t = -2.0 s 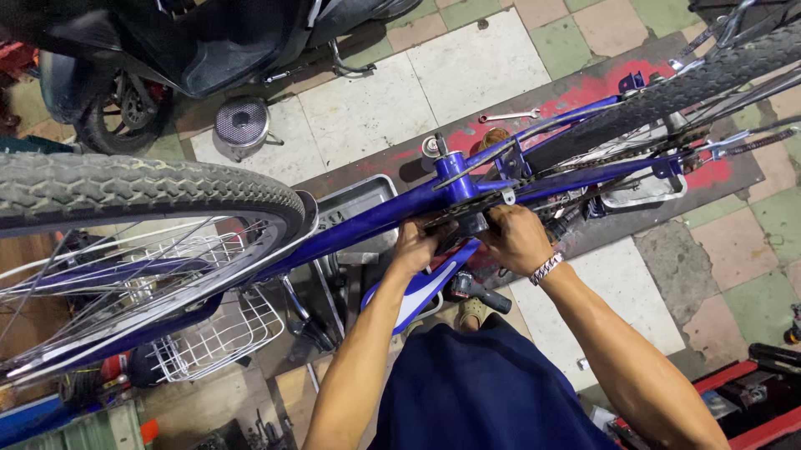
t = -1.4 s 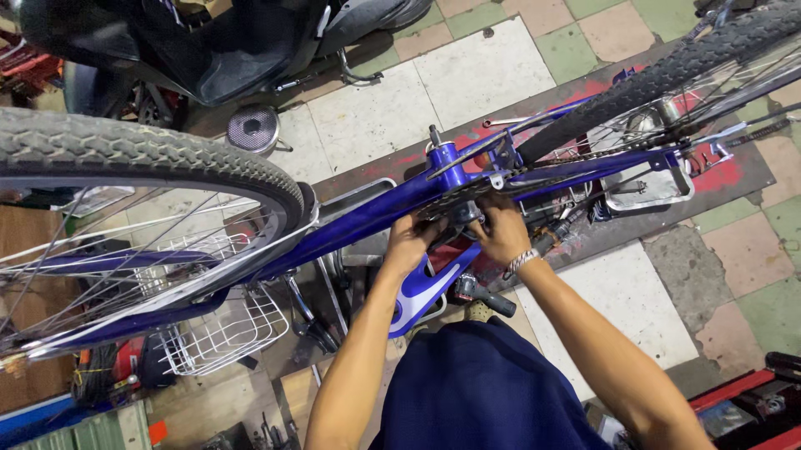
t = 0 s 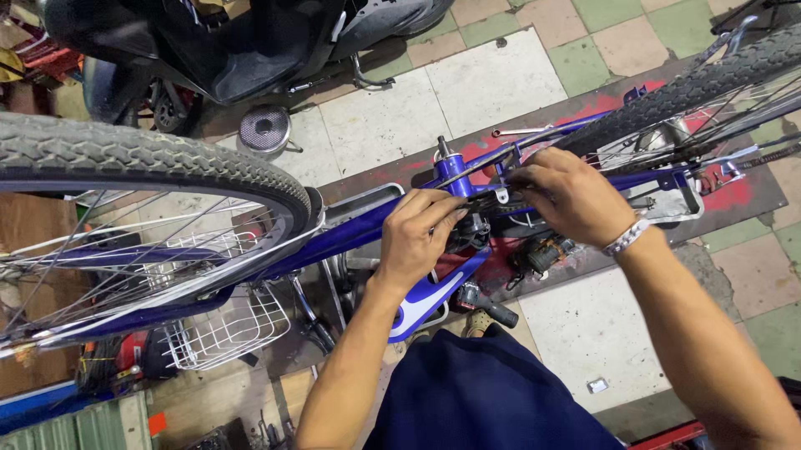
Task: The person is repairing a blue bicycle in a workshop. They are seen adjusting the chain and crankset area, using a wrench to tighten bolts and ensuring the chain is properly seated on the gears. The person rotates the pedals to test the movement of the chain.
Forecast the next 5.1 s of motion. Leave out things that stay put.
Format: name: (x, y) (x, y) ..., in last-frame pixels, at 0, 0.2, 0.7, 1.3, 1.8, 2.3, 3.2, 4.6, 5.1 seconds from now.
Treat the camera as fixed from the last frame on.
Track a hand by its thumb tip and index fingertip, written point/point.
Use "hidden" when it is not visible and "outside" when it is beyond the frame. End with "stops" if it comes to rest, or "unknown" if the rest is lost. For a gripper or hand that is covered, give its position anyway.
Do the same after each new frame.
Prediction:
black crankset with chainring: (468, 210) (470, 213) (473, 214) (476, 219) (478, 214) (471, 217) (469, 217) (469, 218) (472, 227)
dark bicycle chain: (518, 185) (520, 187) (522, 191) (535, 188) (538, 183) (527, 190) (519, 199) (537, 187) (552, 193)
left hand: (461, 212)/(460, 200) (461, 216)/(460, 202) (452, 225)/(450, 202) (447, 243)/(437, 210) (448, 226)/(449, 218) (439, 228)/(435, 217) (464, 227)/(448, 211) (478, 206)/(459, 212) (494, 201)/(470, 218)
right hand: (526, 196)/(514, 177) (529, 198)/(519, 180) (525, 202)/(515, 184) (540, 197)/(522, 180) (538, 193)/(526, 177) (527, 196)/(514, 180) (516, 204)/(509, 187) (485, 255)/(501, 232) (451, 243)/(458, 250)

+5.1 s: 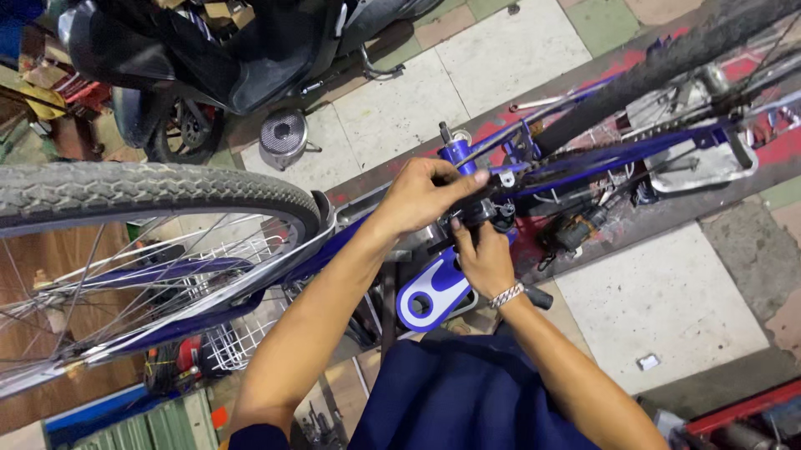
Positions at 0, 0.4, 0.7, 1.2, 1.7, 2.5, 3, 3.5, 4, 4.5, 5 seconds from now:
dark bicycle chain: (551, 161) (561, 163) (563, 163) (563, 160) (567, 160) (529, 168) (532, 168) (533, 162) (530, 172) (521, 166) (525, 174)
left hand: (484, 178)/(465, 197) (476, 169)/(462, 196) (477, 171)/(466, 184) (469, 168)/(465, 182) (474, 179)/(468, 186) (472, 175)/(464, 179) (473, 181)/(461, 184) (479, 177)/(473, 180) (474, 189)/(470, 193) (467, 181)/(464, 183) (468, 188)/(467, 189)
right hand: (452, 224)/(462, 230) (457, 223)/(454, 218) (450, 224)/(457, 220) (458, 224)/(471, 207) (450, 226)/(457, 219) (529, 186)/(518, 166) (530, 175)/(515, 168) (536, 176)/(523, 164) (544, 170)/(522, 165) (528, 168)/(510, 164) (504, 197)/(506, 163)

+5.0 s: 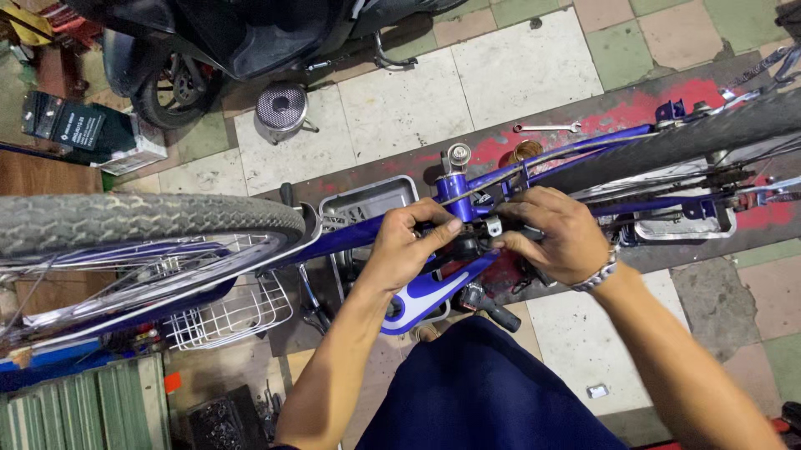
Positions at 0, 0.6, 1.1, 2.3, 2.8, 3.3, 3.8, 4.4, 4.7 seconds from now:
black crankset with chainring: (466, 241) (466, 241) (466, 241) (466, 241) (466, 241) (466, 241) (467, 236) (460, 226) (458, 229)
dark bicycle chain: (518, 225) (517, 227) (511, 221) (516, 212) (515, 216) (516, 220) (499, 235) (519, 216) (521, 223)
left hand: (458, 228)/(457, 228) (460, 229)/(459, 229) (470, 226)/(466, 223) (456, 230)/(453, 223) (473, 234)/(453, 219) (476, 238)/(458, 220) (456, 248)/(446, 227) (436, 253)/(429, 242) (424, 262)/(417, 253)
right hand: (493, 245)/(501, 210) (499, 230)/(507, 213) (497, 222)/(506, 208) (517, 221)/(515, 209) (506, 228)/(510, 207) (501, 228)/(516, 214) (506, 241)/(511, 223) (472, 262)/(487, 245) (472, 272)/(482, 239)

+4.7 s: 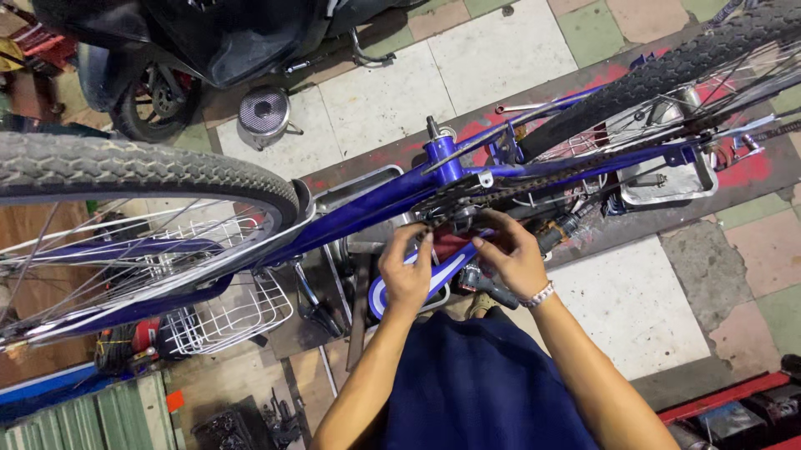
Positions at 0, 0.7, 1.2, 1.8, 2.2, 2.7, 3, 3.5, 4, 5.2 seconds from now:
black crankset with chainring: (458, 204) (458, 202) (458, 202) (458, 204) (457, 205) (463, 200) (462, 203) (462, 206) (454, 233) (461, 250)
dark bicycle chain: (519, 188) (521, 199) (514, 198) (523, 196) (517, 193) (517, 192) (515, 192) (515, 188) (501, 198) (500, 211)
left hand: (429, 236)/(422, 227) (442, 256)/(439, 243) (425, 240)/(412, 228) (499, 164)/(467, 176) (457, 183)/(426, 174) (443, 193)/(425, 194) (437, 190)/(433, 191) (433, 192)/(430, 191) (422, 191)/(420, 190) (430, 203)/(426, 207)
right hand: (476, 243)/(482, 211) (501, 239)/(490, 224) (493, 218)/(494, 207) (487, 189)/(453, 189) (508, 188)/(486, 187) (527, 175)/(501, 183) (525, 187)/(503, 189) (515, 194)/(507, 191) (506, 212)/(496, 233) (508, 212)/(508, 239)

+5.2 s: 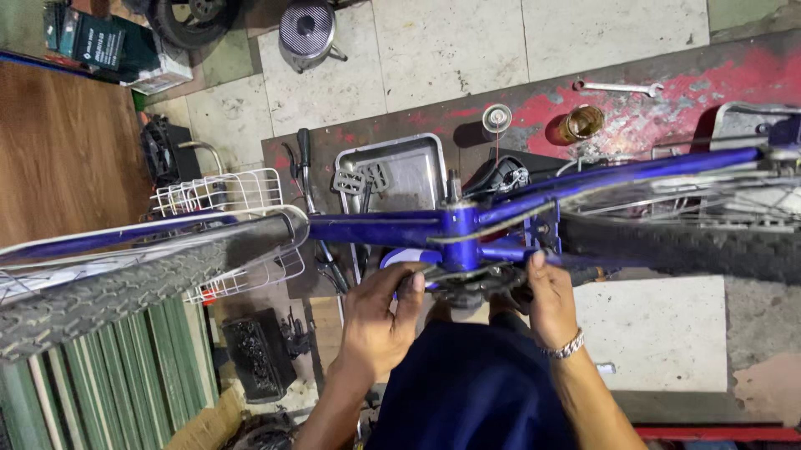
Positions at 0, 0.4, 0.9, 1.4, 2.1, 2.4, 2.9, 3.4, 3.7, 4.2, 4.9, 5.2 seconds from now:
black crankset with chainring: (466, 285) (463, 276) (471, 268) (487, 264) (488, 281) (484, 287) (479, 265) stops
dark bicycle chain: (516, 273) (515, 267) (531, 260) (556, 258) (558, 264) (553, 265) (550, 252) (550, 245) (545, 246) (553, 255) (555, 265) (560, 253)
left hand: (422, 273)/(423, 263) (415, 288)/(411, 259) (432, 270)/(424, 228) (490, 252)/(473, 207) (499, 252)/(478, 228) (485, 255)/(478, 227) (466, 218)/(449, 232) (464, 210)/(456, 228) (467, 211)/(457, 224) (455, 206)/(444, 232) (444, 201)/(450, 207) (438, 194)/(449, 204)
right hand: (533, 257)/(524, 283) (519, 266)/(527, 252) (544, 273)/(532, 257) (502, 276)/(525, 241) (499, 262)/(527, 247) (503, 261)/(528, 250) (501, 262)/(512, 248) (496, 263)/(517, 237) (496, 258)/(511, 237) (504, 255)/(518, 243) (527, 270)/(521, 251) (579, 242)/(540, 268)

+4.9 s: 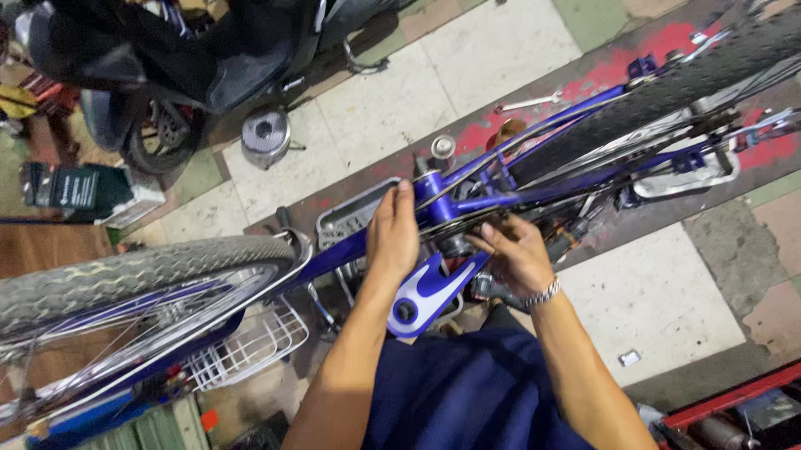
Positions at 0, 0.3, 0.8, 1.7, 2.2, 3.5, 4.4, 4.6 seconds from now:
dark bicycle chain: (512, 214) (514, 207) (515, 211) (500, 214) stops
left hand: (406, 182)/(415, 196) (401, 179)/(414, 196) (396, 177)/(407, 192) (402, 255)/(402, 259) (423, 247)/(429, 248) (448, 237)/(454, 228) (435, 241)/(445, 244) (435, 240)/(446, 244)
right hand: (492, 224)/(483, 215) (523, 192)/(504, 228) (525, 206)/(520, 220) (506, 208)/(497, 232) (485, 226)/(480, 252) (454, 226)/(449, 251) (472, 222)/(464, 244) (479, 219)/(469, 242)

